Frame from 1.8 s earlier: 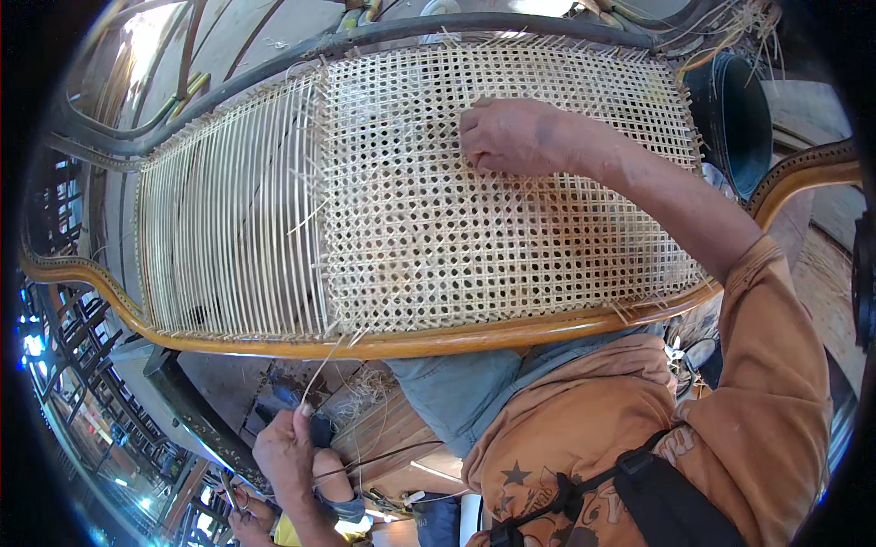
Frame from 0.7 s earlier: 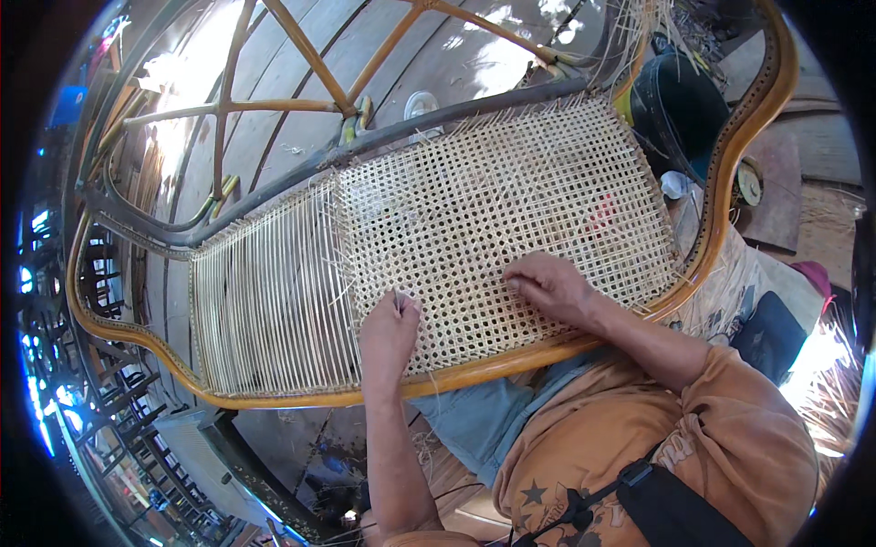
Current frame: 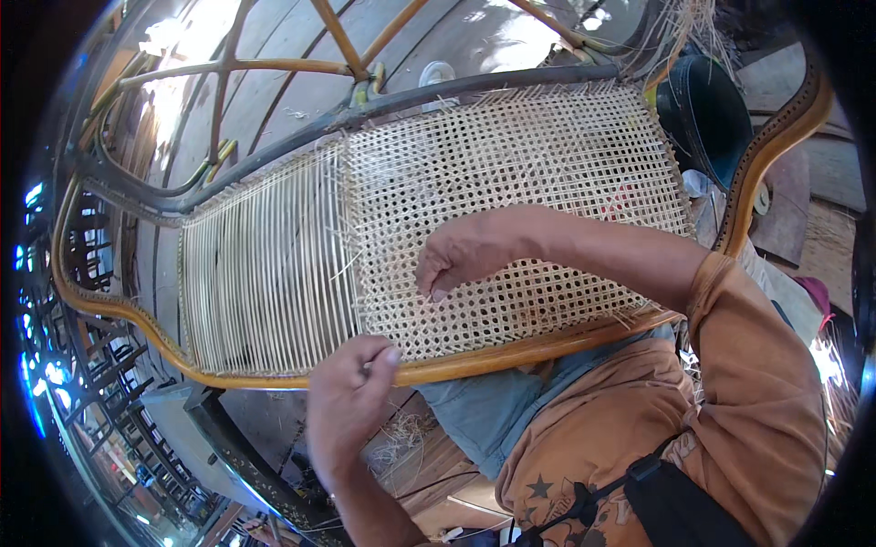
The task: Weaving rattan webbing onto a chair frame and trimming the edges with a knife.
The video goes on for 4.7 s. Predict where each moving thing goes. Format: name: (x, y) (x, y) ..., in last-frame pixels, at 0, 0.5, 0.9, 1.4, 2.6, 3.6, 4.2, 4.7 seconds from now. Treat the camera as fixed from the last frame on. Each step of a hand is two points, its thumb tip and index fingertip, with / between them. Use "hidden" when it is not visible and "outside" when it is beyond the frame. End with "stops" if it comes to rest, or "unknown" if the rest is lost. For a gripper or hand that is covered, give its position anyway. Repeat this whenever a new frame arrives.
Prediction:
small knife with dark blue wrapped handle: (367, 369) (432, 277) (453, 260) (409, 279) (347, 430) (463, 267) (394, 278) (409, 272)
long thin rattan strand: (415, 325) (513, 169) (455, 197) (439, 243) (370, 380) (490, 186) (459, 248) (464, 247)
left hand: (385, 346)/(384, 346) (448, 241)/(448, 257) (465, 217)/(468, 240) (432, 245)/(429, 259) (349, 407)/(353, 414) (474, 225)/(475, 240) (419, 260)/(411, 262) (433, 262)/(426, 261)
right hand: (443, 293)/(439, 294) (565, 96)/(551, 105) (482, 164)/(476, 173) (444, 241)/(445, 235) (409, 329)/(408, 323) (501, 167)/(497, 160) (479, 240)/(489, 242) (481, 238)/(487, 240)

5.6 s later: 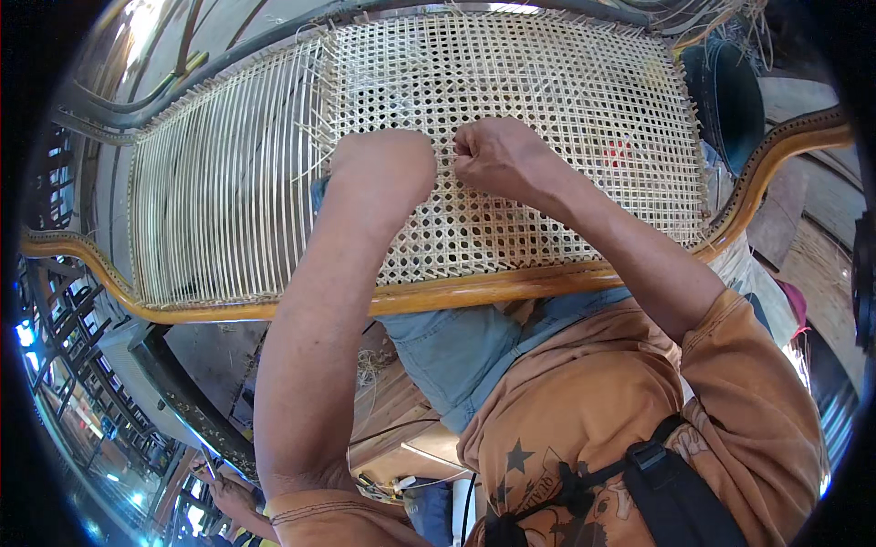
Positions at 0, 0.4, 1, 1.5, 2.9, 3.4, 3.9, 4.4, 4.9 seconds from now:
small knife with dark blue wrapped handle: (363, 179) (377, 201) (390, 185) (339, 202) (360, 186) (306, 255) (357, 224) (312, 304) (288, 413)
long thin rattan strand: (446, 159) (451, 166) (460, 158) (423, 171) (432, 173) (395, 194) (449, 190) (403, 220) (335, 337)
left hand: (411, 174)/(398, 172) (427, 182)/(412, 185) (427, 176)/(419, 178) (386, 182)/(369, 179) (414, 183)/(388, 176) (353, 221)/(323, 233) (392, 212)/(368, 226) (329, 294)/(318, 308) (306, 391)/(299, 399)
right hand: (466, 159)/(472, 162) (472, 164)/(481, 167) (472, 161)/(487, 166) (454, 166)/(442, 152) (453, 175)/(455, 165) (448, 172)/(446, 159) (511, 162)/(522, 153) (472, 150)/(482, 139) (355, 270)/(360, 266)

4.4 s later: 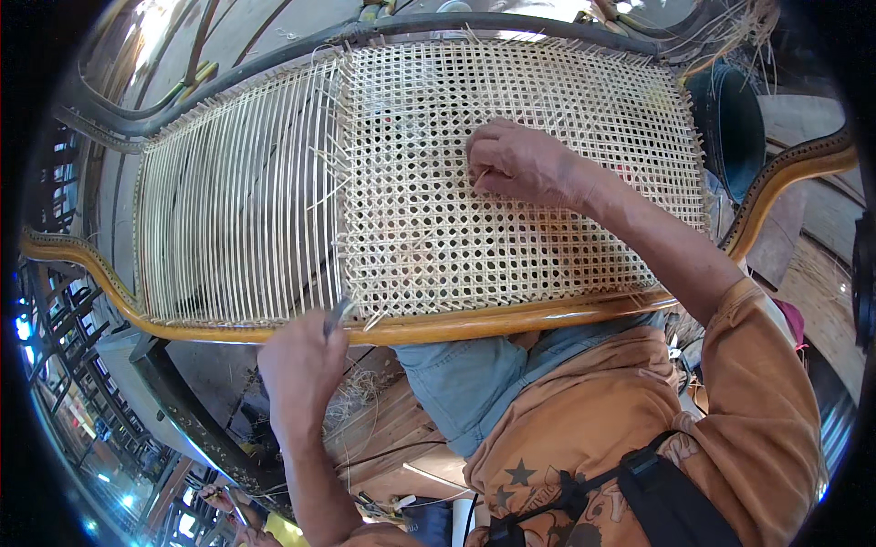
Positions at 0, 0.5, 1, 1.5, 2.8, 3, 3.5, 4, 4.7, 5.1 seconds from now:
small knife with dark blue wrapped handle: (322, 335) (299, 443) (421, 251) (365, 246) (357, 232) (280, 284) (357, 232) (353, 238) (292, 292) (331, 263)
long thin rattan strand: (413, 254) (348, 371) (483, 183) (427, 221) (433, 228) (378, 242) (435, 223) (429, 226) (380, 234) (414, 246)
left hand: (339, 326)/(327, 339) (317, 421)/(310, 428) (430, 219)/(430, 243) (388, 236)/(380, 237) (400, 243)/(389, 237) (355, 253)/(323, 263) (392, 237)/(386, 229) (405, 240)/(387, 229) (348, 262)/(321, 267) (375, 254)/(364, 244)
right hand: (481, 185)/(492, 173) (369, 307)/(373, 303) (498, 187)/(486, 189) (444, 216)/(450, 212) (444, 217)/(459, 205) (394, 232)/(403, 214) (444, 229)/(451, 226) (448, 221)/(451, 217) (409, 221)/(414, 212) (429, 236)/(440, 235)

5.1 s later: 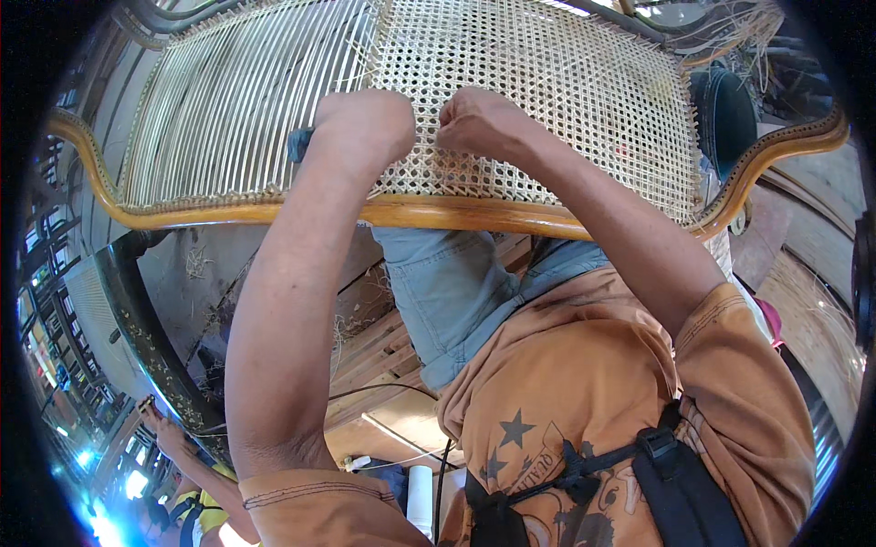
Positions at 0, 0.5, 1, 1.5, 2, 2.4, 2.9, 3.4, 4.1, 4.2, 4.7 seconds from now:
small knife with dark blue wrapped handle: (342, 139) (351, 150) (355, 145) (357, 148) (385, 126) (356, 135) (351, 130) (356, 177) (372, 166) stops
long thin rattan strand: (427, 141) (426, 140) (425, 143) (421, 135) (427, 135) (432, 135) (428, 133) (429, 153) (443, 150) (449, 142) (445, 141)
left hand: (390, 135)/(379, 131) (416, 141)/(387, 136) (400, 146)/(375, 143) (392, 149)/(381, 150) (412, 137)/(407, 133) (400, 140)/(397, 133) (394, 137)/(383, 133) (389, 154)/(358, 160) (398, 156)/(378, 164) (400, 155)/(381, 166) (395, 162)/(381, 171)
right hand: (442, 136)/(452, 140) (441, 130)/(456, 130) (442, 136)/(439, 134) (423, 132)/(430, 127) (449, 139)/(459, 130) (444, 137)/(447, 131) (438, 130)/(435, 129) (462, 149)/(466, 140) (489, 144)/(495, 136) (489, 135)/(497, 135) (486, 120)/(498, 126)

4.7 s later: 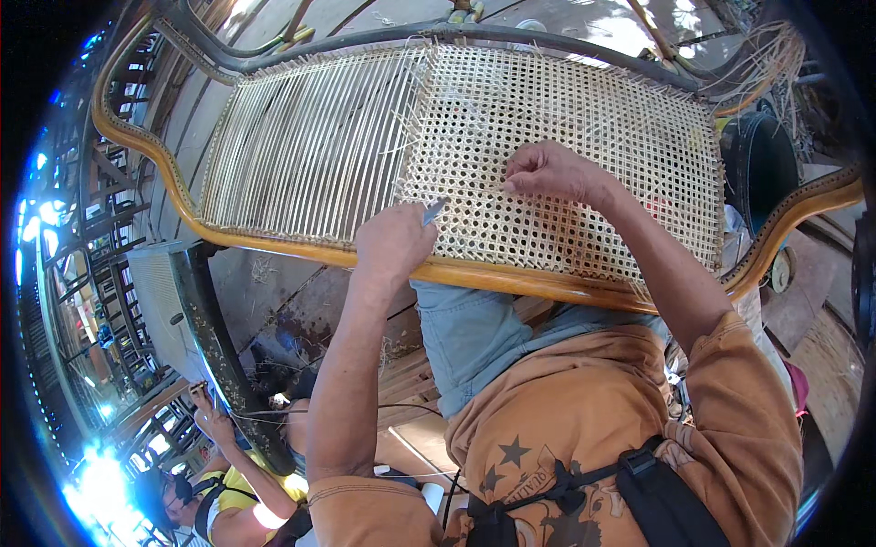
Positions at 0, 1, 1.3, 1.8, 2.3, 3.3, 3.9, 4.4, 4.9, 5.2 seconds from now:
small knife with dark blue wrapped handle: (413, 228) (331, 300) (372, 241) (389, 225) (416, 212) (399, 217) (337, 235) (389, 216) (395, 223) (388, 214)
long thin rattan strand: (472, 206) (358, 284) (443, 207) (452, 217) (470, 211) (462, 215) (412, 225) (454, 222) (455, 226) (452, 217)
left hand: (428, 224)/(418, 229) (348, 296)/(331, 304) (401, 220)/(383, 232) (412, 221)/(407, 214) (434, 216)/(432, 209) (429, 219)/(429, 214) (398, 229)/(370, 228) (418, 226)/(413, 220) (432, 225)/(427, 219) (424, 222)/(414, 213)
right hand: (509, 188)/(521, 193) (372, 262)/(376, 259) (466, 215)/(470, 211) (472, 217)/(475, 217) (474, 218)/(478, 216) (474, 220)/(476, 215) (429, 218)/(438, 206) (465, 225)/(472, 221) (469, 224)/(468, 224) (465, 221)/(455, 214)

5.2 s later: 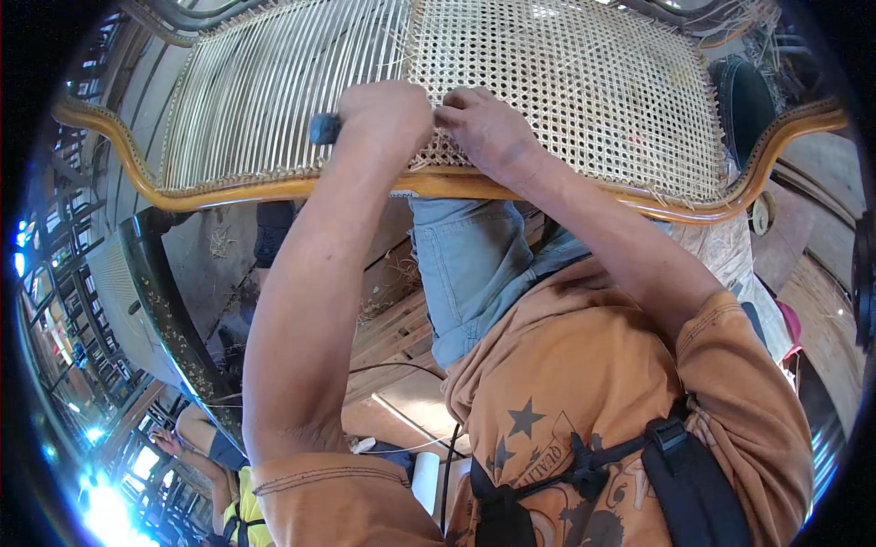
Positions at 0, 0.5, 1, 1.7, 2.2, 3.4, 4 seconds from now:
small knife with dark blue wrapped handle: (363, 123) (407, 130) (385, 156) (376, 176) (319, 251) (382, 131) (367, 158)
long thin rattan strand: (437, 124) (437, 138) (421, 146) (431, 147) (376, 196) hidden (432, 147)
left hand: (406, 128)/(393, 123) (416, 139)/(403, 133) (397, 163)/(382, 170) (389, 172)/(377, 192) (334, 238)/(329, 266) (409, 135)/(403, 133) (407, 140)/(400, 144)
right hand: (452, 130)/(439, 124) (450, 141)/(442, 131) (442, 131)/(440, 123) (475, 132)/(485, 125) (435, 115)/(444, 113) (440, 132)/(449, 127) (443, 139)/(447, 136)

